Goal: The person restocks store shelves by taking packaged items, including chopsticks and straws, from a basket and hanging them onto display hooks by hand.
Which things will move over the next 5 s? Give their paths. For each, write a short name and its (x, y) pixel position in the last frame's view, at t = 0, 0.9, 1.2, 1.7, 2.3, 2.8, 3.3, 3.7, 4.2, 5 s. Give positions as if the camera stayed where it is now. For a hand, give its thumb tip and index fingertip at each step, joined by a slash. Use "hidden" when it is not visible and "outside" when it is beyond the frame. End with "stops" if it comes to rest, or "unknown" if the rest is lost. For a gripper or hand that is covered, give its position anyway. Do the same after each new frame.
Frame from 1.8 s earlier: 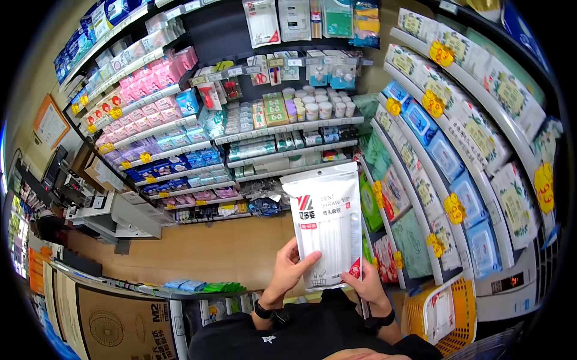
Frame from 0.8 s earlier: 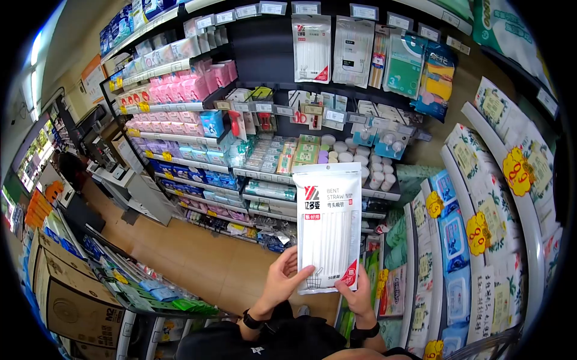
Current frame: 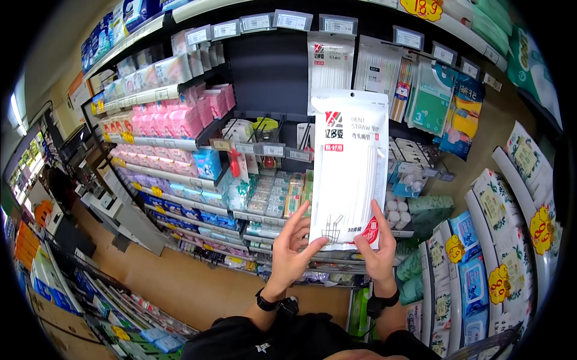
white pack of bent straws: (349, 169) (339, 95) (340, 91) (334, 89) (328, 79) (333, 82) stops
left hand: (325, 241)/(305, 203) (315, 147)/(303, 120) (316, 141)/(305, 115) (306, 137)/(296, 116) (261, 166)/(283, 147) (221, 157)/(265, 178) (271, 236)/(345, 244) (333, 272)/(362, 262) (360, 337)/(378, 325) outside
right hand: (356, 238)/(372, 203) (345, 149)/(360, 122) (345, 142)/(360, 116) (343, 130)/(355, 108) (330, 111)/(340, 94) (338, 127)/(352, 106) (365, 216)/(385, 173) (376, 310)/(393, 275) outside/(391, 340) outside

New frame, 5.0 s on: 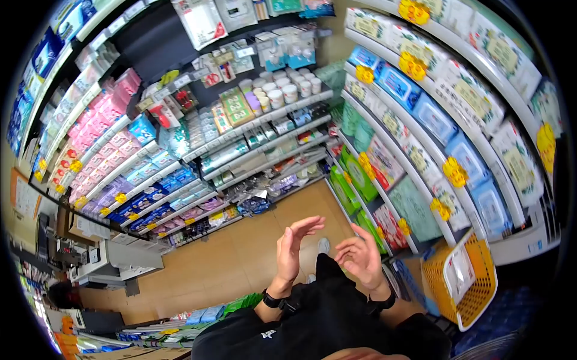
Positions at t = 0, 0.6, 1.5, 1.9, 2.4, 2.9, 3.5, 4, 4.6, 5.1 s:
white pack of bent straws: (459, 270) (459, 270) (459, 270) (459, 270) (463, 268) (464, 268) (479, 274) (496, 275) (466, 246) (342, 219)
left hand: (286, 227)/(317, 218) (379, 272)/(390, 270) (475, 308)/(476, 298) (472, 283)/(473, 271) (459, 276)/(472, 260) (460, 276)/(472, 260) (480, 277)/(482, 268) (497, 280)/(497, 268) (455, 276)/(454, 254) (338, 268)/(330, 253)
right hand: (345, 264)/(353, 224) (406, 307)/(428, 279) (466, 313)/(475, 304) (475, 310)/(482, 303) (479, 308)/(484, 302) (479, 308)/(484, 302) (478, 302)/(484, 296) (477, 293)/(483, 284) (454, 276)/(456, 267) (356, 271)/(356, 256)

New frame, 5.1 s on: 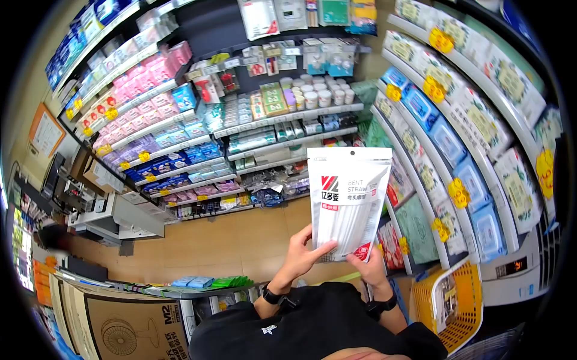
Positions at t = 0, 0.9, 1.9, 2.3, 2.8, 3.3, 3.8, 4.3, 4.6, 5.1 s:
white pack of bent straws: (347, 204) (305, 117) (280, 50) (264, 21) (262, 13) stops
left hand: (335, 243)/(330, 229) (302, 167)/(294, 155) (278, 88)/(263, 76) (259, 53)/(248, 42) (254, 43)/(246, 32) (253, 43)/(245, 33) (246, 42)/(240, 37) (246, 50)/(243, 44) (249, 57)/(247, 50) (276, 82)/(274, 75)
right hand: (349, 255)/(352, 242) (324, 161)/(324, 153) (297, 78)/(298, 62) (278, 45)/(279, 31) (272, 36)/(276, 22) (273, 36)/(275, 22) (269, 31)/(272, 19) (265, 31)/(267, 20) (269, 41)/(270, 30) (293, 82)/(290, 69)

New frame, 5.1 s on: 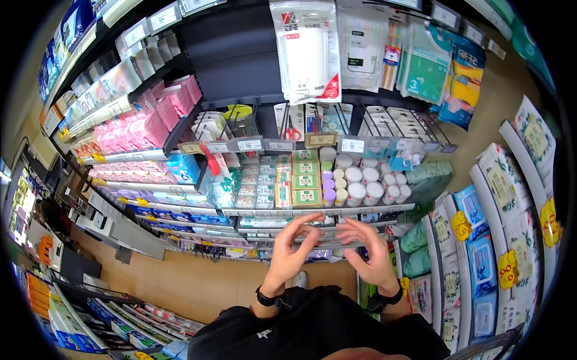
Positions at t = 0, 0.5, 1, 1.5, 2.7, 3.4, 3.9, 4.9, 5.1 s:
left hand: (316, 235)/(316, 214) (333, 313)/(335, 296) (327, 356)/(333, 339) outside unknown
right hand: (344, 251)/(347, 219) (359, 326)/(363, 300) outside/(359, 352) outside unknown

